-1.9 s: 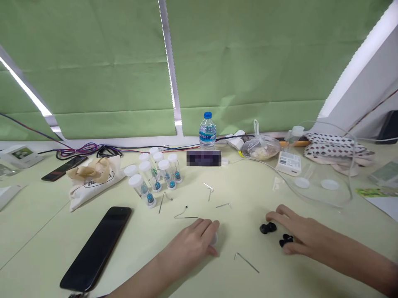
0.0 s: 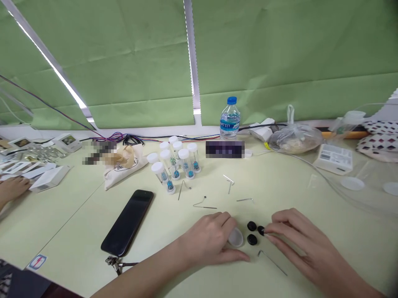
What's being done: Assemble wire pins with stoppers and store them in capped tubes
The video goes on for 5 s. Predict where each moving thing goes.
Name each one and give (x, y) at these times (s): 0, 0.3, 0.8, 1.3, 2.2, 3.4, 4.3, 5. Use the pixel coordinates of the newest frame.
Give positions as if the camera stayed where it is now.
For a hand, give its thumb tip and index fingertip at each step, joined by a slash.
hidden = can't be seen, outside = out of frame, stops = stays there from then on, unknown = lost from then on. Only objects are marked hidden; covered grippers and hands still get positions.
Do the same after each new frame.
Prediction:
clear tube with white caps: (187, 165) (187, 165) (187, 165) (187, 165) (177, 172) (220, 231) (214, 236) (224, 252)
bent wire pin: (272, 261) (256, 247) (262, 256) (279, 230) hidden (270, 242) (218, 244) hidden
left hand: (253, 267)/(234, 236) (252, 264)/(232, 237) (227, 221)/(220, 204) (163, 162)/(155, 154) (197, 166)/(184, 156) (218, 222)/(225, 222) (205, 217)/(223, 220) (202, 233)/(239, 224)
right hand: (272, 239)/(264, 237) (280, 257)/(262, 261) (290, 256)/(263, 254) (291, 243)/(275, 226) unknown

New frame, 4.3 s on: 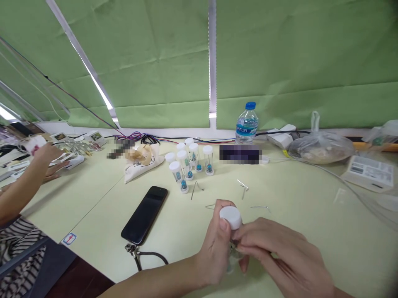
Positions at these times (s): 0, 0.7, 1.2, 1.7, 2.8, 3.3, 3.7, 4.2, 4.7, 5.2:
clear tube with white caps: (229, 237) (240, 254) (236, 256) (237, 260) (199, 167) stops
clear tube with white caps: (197, 158) (197, 158) (197, 158) (197, 158) (195, 155) (195, 154) (201, 129) (212, 175) (213, 214) (222, 218)
left hand: (222, 217)/(239, 223) (221, 231)/(256, 229) (210, 221)/(244, 223) (211, 233)/(246, 226) (200, 160)/(198, 155) (201, 145)/(192, 147) (199, 123)/(192, 121) (200, 142)/(213, 140) (208, 179)/(221, 184) (220, 184)/(237, 197)
right hand: (250, 237)/(240, 250) (252, 258)/(231, 246) (243, 256)/(230, 240) unknown

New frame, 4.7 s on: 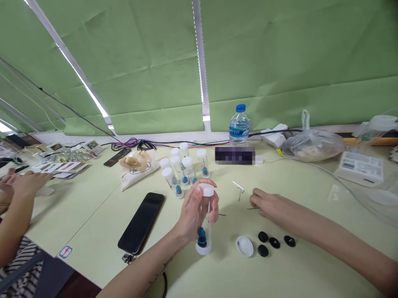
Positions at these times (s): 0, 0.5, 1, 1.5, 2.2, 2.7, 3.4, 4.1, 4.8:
clear tube with white caps: (205, 219) (214, 223) (215, 234) (223, 243) (228, 252) (224, 254) (226, 262) (225, 264) (195, 158)
bent wire pin: (255, 207) (253, 206) (251, 204) (241, 220) hidden hidden hidden hidden hidden
left hand: (200, 184)/(214, 188) (213, 188)/(230, 200) (223, 199)/(230, 211) (223, 203)/(244, 225) (214, 206)/(253, 232) (218, 205)/(253, 241) (229, 213)/(251, 245) (224, 212)/(253, 235) (190, 139)/(195, 138)

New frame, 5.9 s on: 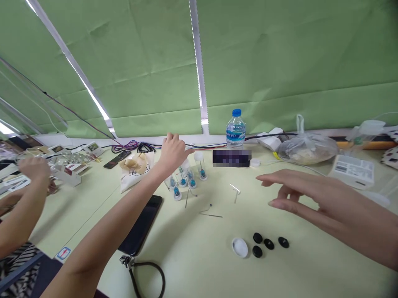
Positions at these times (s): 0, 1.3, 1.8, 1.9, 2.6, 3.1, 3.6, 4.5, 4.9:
bent wire pin: (187, 198) (212, 204) (216, 207) (217, 208) (216, 210) (221, 218) (226, 222) (278, 220) (269, 222)
left hand: (193, 149)/(183, 148) (212, 205)/(215, 204) (214, 210)/(217, 211) (215, 210)/(217, 212) (213, 211)/(216, 214) (217, 218)/(221, 221) (219, 220)/(226, 222) (260, 281)/(249, 238) (240, 251)/(237, 242)

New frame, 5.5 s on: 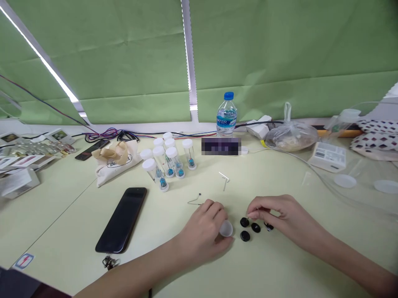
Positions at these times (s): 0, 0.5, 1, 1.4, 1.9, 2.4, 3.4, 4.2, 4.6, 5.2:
white round cap: (226, 228) (227, 230) (225, 222) (224, 217) (217, 202) (216, 201) (221, 210) (222, 211) (222, 210) (218, 205)
bent wire pin: (255, 214) (248, 217) (257, 226) stops
small white stick: (224, 176) (224, 176) (224, 176) (224, 176) (227, 186) (224, 199) (221, 205) (222, 206) (222, 206) (220, 200)
left hand: (228, 237)/(227, 230) (231, 239)/(229, 231) (226, 230)/(227, 225) (223, 226)/(232, 214) (223, 212)/(220, 198) (221, 208)/(222, 199) (226, 221)/(230, 208) (227, 221)/(232, 209) (228, 221)/(232, 210) (225, 214)/(223, 203)
right hand: (250, 211)/(251, 222) (246, 209)/(244, 222) (251, 196)/(242, 199) (234, 182)/(228, 185) (232, 188)/(228, 191) (230, 198)/(228, 200) (229, 205)/(228, 208) (228, 205)/(226, 209) (229, 206)/(227, 210) (230, 201)/(223, 202)

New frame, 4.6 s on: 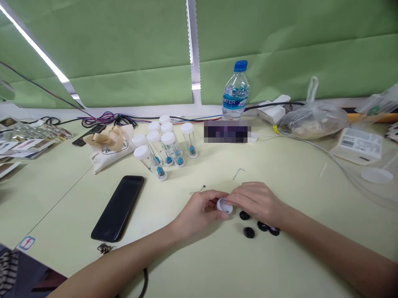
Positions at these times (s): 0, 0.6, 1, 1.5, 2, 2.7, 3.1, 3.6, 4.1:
left hand: (231, 217)/(236, 204) (228, 210)/(226, 197) (229, 211)/(226, 196) (230, 214)/(230, 201) (230, 214)/(229, 200) (230, 213)/(229, 200) (231, 217)/(231, 203) stops
right hand: (233, 201)/(230, 204) (235, 196)/(227, 196) (235, 197)/(230, 200) stops

